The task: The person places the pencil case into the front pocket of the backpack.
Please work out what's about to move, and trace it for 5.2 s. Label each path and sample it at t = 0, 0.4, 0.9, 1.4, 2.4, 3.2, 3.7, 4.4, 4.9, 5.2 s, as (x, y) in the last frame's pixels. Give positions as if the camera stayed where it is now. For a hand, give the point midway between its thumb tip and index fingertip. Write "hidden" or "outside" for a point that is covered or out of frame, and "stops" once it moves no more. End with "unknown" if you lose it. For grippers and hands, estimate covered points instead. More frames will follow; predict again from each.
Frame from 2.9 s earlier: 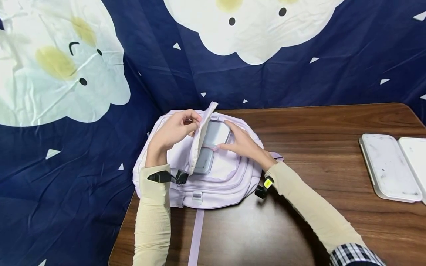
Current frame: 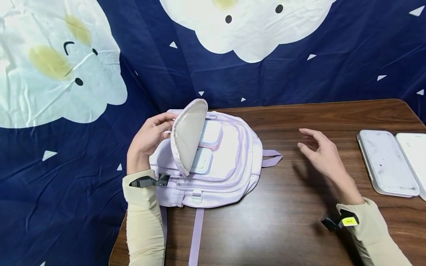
lavender printed pencil case: (387, 163) (387, 163) (387, 163) (387, 163) (387, 163) (385, 160) (385, 161) (386, 155) (381, 151) (378, 149)
right hand: (295, 137) (310, 137) (327, 142) (347, 146) (386, 164) (391, 177) (395, 177) (398, 171) (394, 167) (391, 165)

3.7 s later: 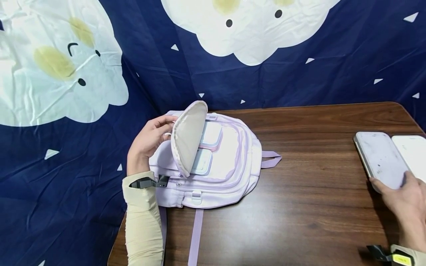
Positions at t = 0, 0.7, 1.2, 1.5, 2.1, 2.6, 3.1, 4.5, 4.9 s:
lavender printed pencil case: (382, 161) (383, 155) (378, 151) (375, 149) (368, 147) (364, 146) (353, 143) (308, 142) (293, 144)
right hand: (392, 178) (395, 172) (391, 168) (388, 166) (383, 161) (379, 159) (369, 155) (321, 153) (308, 155)

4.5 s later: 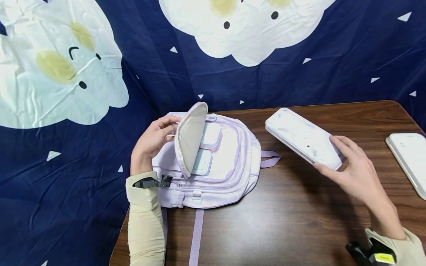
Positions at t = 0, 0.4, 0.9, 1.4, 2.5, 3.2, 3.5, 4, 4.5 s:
lavender printed pencil case: (306, 140) (291, 143) (272, 149) (252, 159) (222, 162) (212, 158) stops
left hand: (174, 124) (175, 126) (174, 128) (175, 128) (181, 126) (188, 127) (185, 128) stops
right hand: (319, 151) (306, 153) (286, 159) (266, 166) (233, 166) (211, 160) (211, 156) (227, 160) (228, 164)

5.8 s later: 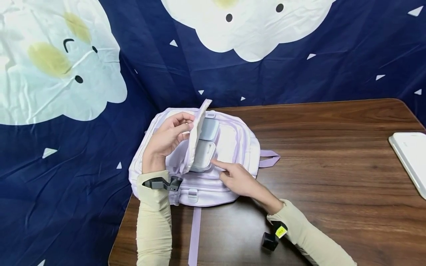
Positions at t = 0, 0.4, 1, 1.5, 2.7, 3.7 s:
left hand: (188, 123) (188, 123) (179, 122) (168, 124) (163, 126) (164, 126)
right hand: (209, 167) (209, 162) (231, 150) (252, 144) (296, 136) (340, 136)

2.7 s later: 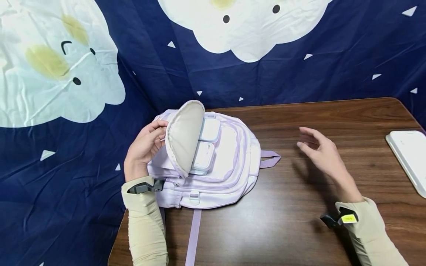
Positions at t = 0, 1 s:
right hand: (294, 136) (337, 135)

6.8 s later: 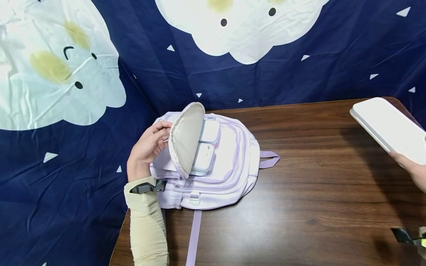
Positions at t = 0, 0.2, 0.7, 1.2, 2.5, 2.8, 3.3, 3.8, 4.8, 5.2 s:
plain white pencil case: hidden (383, 130) (358, 125) (332, 123) (250, 141) (240, 145) (232, 144) (226, 141) (219, 139) (220, 140)
left hand: (165, 128) (165, 128) (166, 127) (167, 127) (174, 129) (177, 129) (182, 128) (188, 126) (201, 126) (200, 127)

